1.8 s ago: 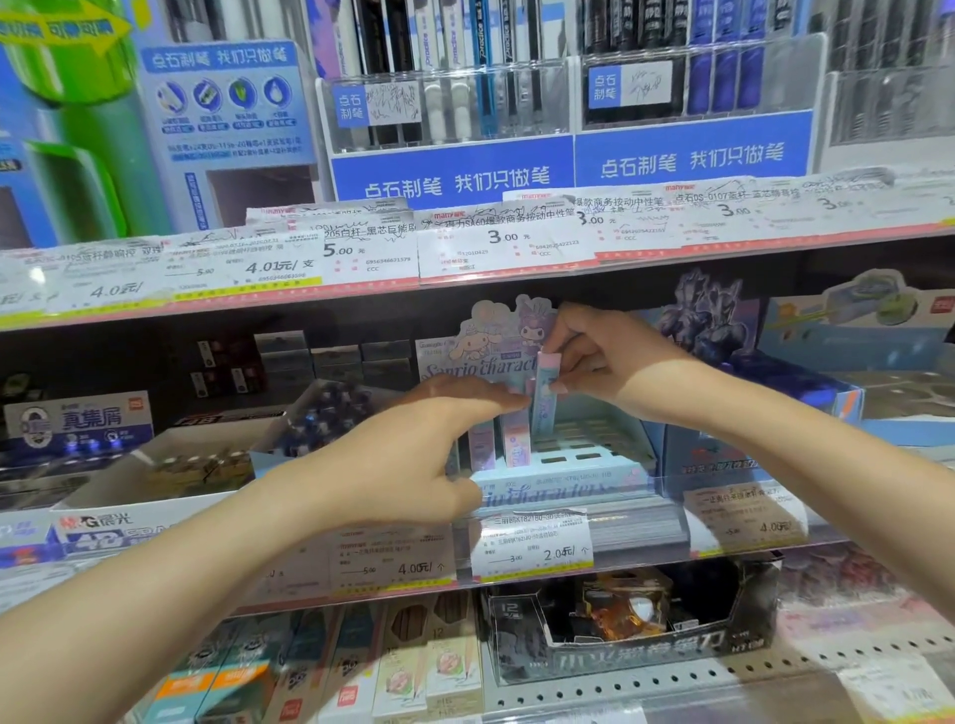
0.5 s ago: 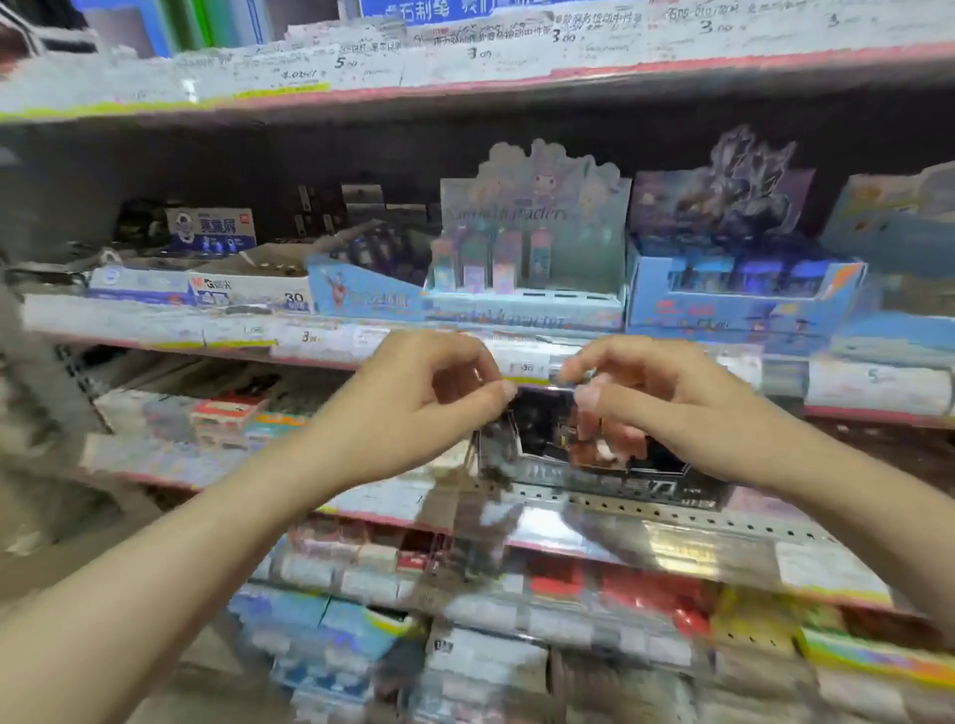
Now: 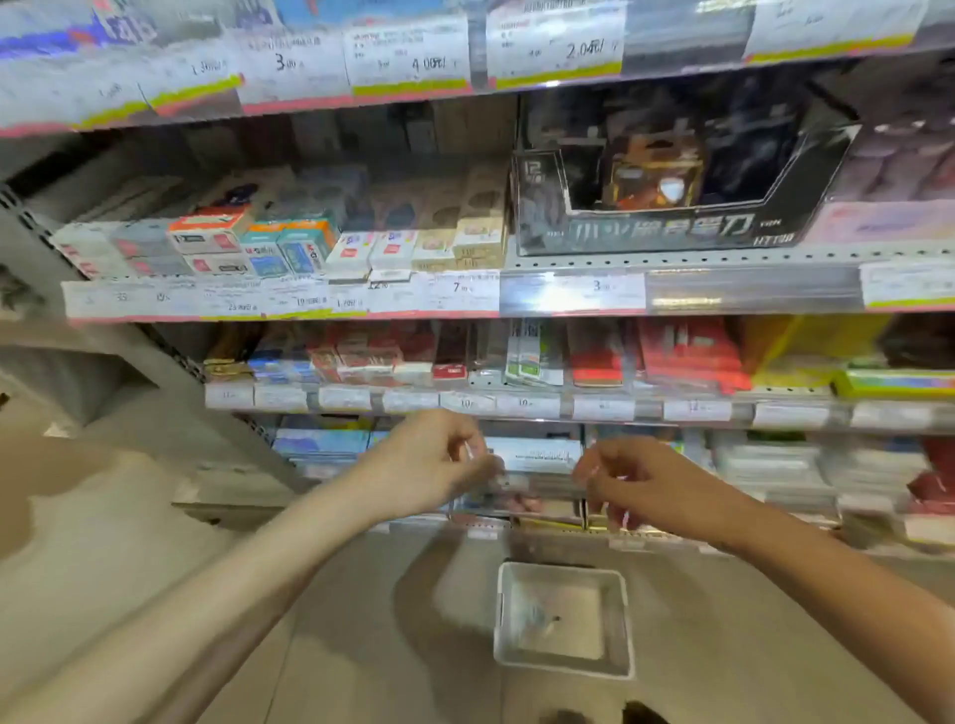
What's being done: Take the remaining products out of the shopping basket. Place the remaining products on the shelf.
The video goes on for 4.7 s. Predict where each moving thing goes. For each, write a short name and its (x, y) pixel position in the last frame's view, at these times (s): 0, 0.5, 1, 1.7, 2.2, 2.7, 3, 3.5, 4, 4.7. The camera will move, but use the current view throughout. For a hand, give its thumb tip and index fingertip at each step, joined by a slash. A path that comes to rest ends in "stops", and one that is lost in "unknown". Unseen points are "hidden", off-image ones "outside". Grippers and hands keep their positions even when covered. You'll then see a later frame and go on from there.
blue eraser with pink tip: hidden hidden hidden hidden hidden hidden hidden hidden (545, 444) outside
pink eraser with purple tip: hidden hidden hidden hidden hidden hidden hidden hidden (560, 443) outside
blue eraser with pink tip: hidden hidden hidden hidden hidden hidden hidden hidden (497, 432) (582, 44)
left hand: (508, 456)/(481, 474) (521, 587)/(518, 591) (529, 618)/(527, 620) (536, 609)/(520, 611) (536, 628)/(521, 613) (527, 618)/(525, 615) (536, 605)/(536, 612) (539, 574)/(536, 584) (543, 420)/(518, 467) (732, 129)/(665, 111)
right hand: (579, 476)/(577, 489) (590, 598)/(584, 594) (573, 612)/(566, 603) (540, 610)/(556, 589) (550, 606)/(558, 599) (560, 615)/(561, 602) (556, 602)/(555, 603) (559, 561)/(561, 582) (540, 391)/(510, 410) outside

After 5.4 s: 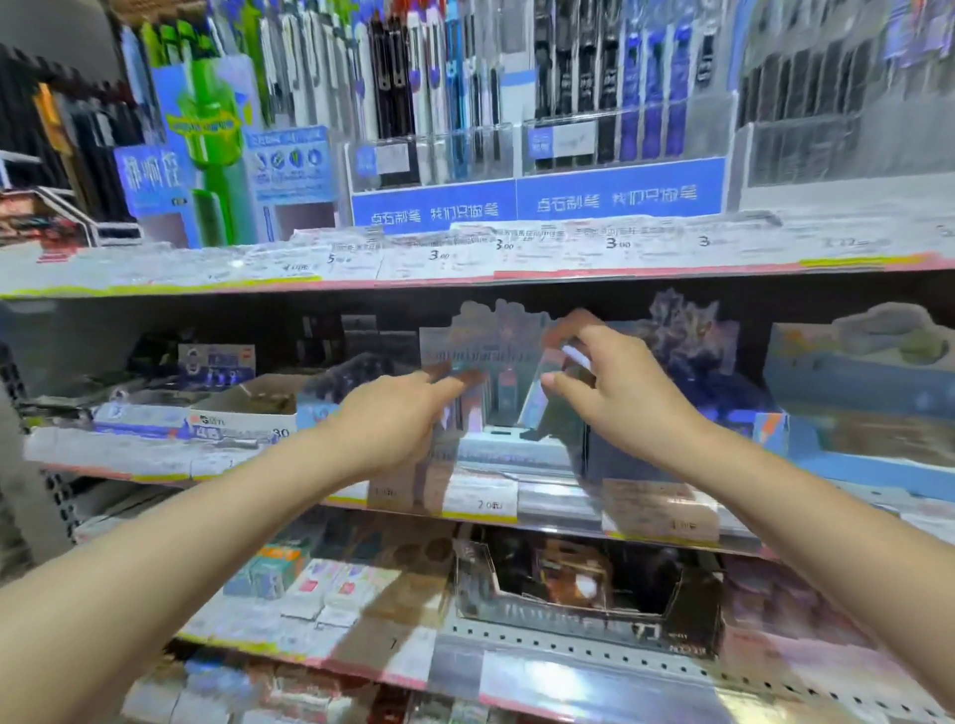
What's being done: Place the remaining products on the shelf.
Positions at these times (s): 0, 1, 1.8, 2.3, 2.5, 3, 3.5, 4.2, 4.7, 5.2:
blue eraser with pink tip: (540, 391) (503, 396) hidden hidden hidden hidden hidden hidden hidden hidden
pink eraser with purple tip: (577, 358) (530, 364) (516, 377) (503, 385) (499, 386) (498, 393) (497, 396) hidden hidden hidden
blue eraser with pink tip: hidden hidden hidden hidden hidden hidden hidden (443, 391) (475, 386) (493, 367)
purple eraser with blue tip: hidden hidden hidden hidden hidden hidden hidden hidden (398, 446) (428, 421)
left hand: (425, 400)/(490, 355) (436, 388)/(492, 359) (437, 390)/(493, 350) (437, 392)/(492, 353) (435, 391)/(491, 352) (438, 389)/(494, 349) (432, 386)/(489, 355) (479, 441)/(504, 410) (459, 368)/(481, 420) (473, 382)/(461, 394)
right hand: (541, 372)/(542, 340) (498, 370)/(496, 369) (512, 356)/(512, 348) (508, 367)/(508, 350) (498, 371)/(502, 353) (490, 345)/(501, 372) (479, 350)/(520, 377) (450, 394)/(440, 378) (504, 361)/(497, 355) (503, 352)/(504, 314)

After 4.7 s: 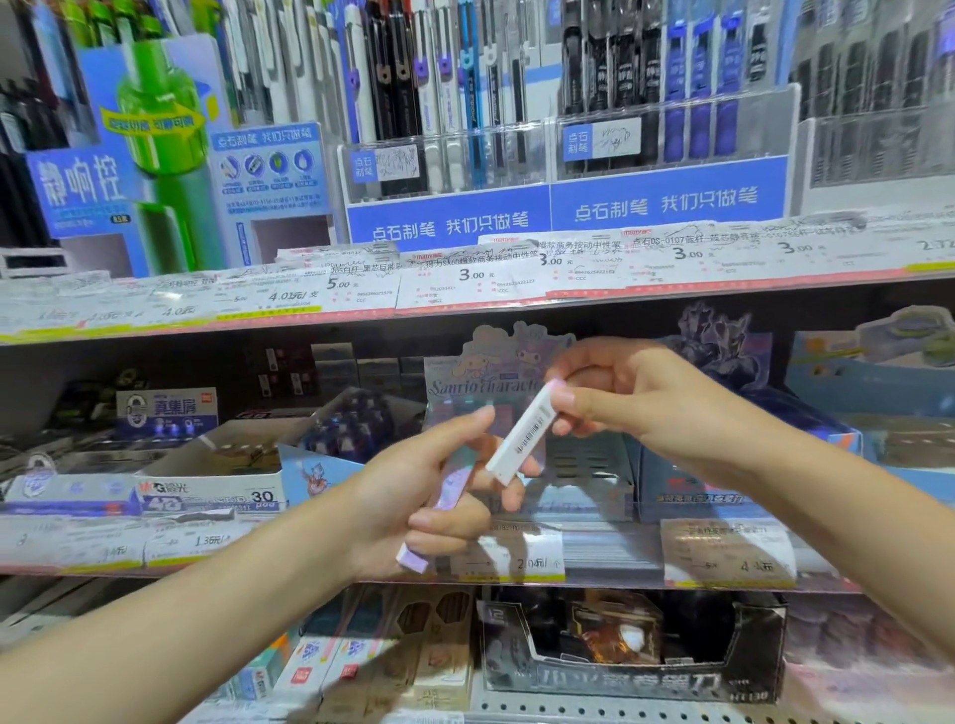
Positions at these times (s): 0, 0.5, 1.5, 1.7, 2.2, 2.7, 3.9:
blue eraser with pink tip: (525, 431) (540, 405) (532, 434) (532, 438) hidden hidden hidden
purple eraser with blue tip: (436, 515) (461, 475) hidden hidden (508, 448) (546, 404) (563, 415)
left hand: (501, 410)/(535, 472) (512, 424)/(497, 438) (439, 453)/(505, 397) (457, 447)/(483, 385) (508, 498)/(581, 444) (543, 442)/(564, 448) (513, 481)/(543, 410)
right hand: (551, 396)/(544, 391) (543, 385)/(542, 341) (523, 391)/(528, 436) (533, 382)/(523, 394) (493, 457)/(487, 430) (549, 389)/(529, 375) (567, 399)/(549, 392)

